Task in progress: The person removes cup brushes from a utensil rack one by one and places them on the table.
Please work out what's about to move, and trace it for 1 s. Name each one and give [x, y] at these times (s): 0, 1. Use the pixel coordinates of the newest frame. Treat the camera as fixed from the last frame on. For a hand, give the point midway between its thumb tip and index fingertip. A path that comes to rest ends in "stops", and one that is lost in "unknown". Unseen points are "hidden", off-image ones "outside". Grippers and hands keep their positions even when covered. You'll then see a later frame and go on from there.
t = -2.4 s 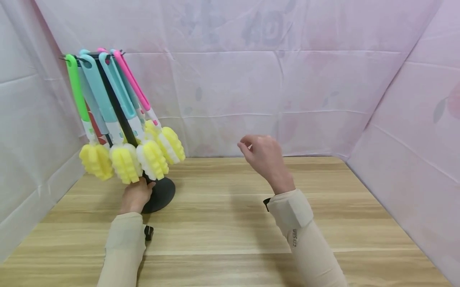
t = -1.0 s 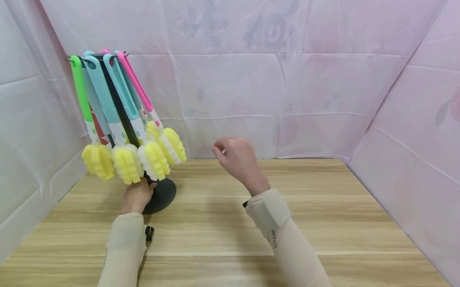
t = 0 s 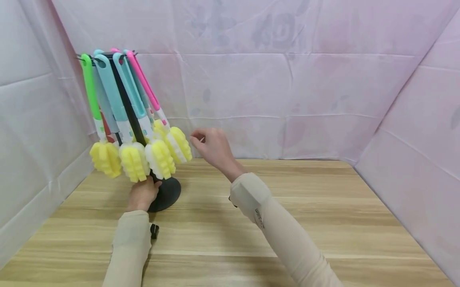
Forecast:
right hand: [196, 139] [181, 125]

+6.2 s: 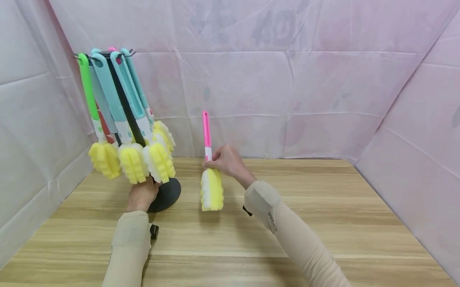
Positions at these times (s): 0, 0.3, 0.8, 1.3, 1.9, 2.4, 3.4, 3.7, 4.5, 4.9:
pink-handled sponge cup brush: [208, 155] [208, 159] [207, 164] [204, 168] [203, 173] [203, 177] [202, 186] [201, 188] stops
right hand: [214, 167] [214, 171] [211, 176] [210, 179] [209, 184] [208, 188] [207, 196] stops

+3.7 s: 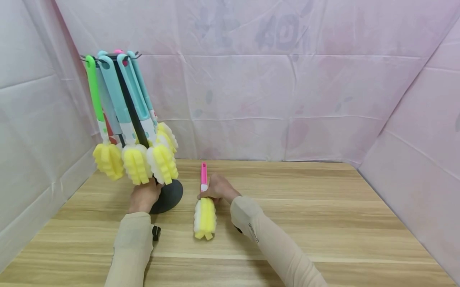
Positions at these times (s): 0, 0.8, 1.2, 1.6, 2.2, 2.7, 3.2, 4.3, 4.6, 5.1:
right hand: [209, 200] [207, 200] [207, 199] [208, 188] [207, 180] [205, 172] [203, 169] [192, 156] [190, 153] [183, 150]

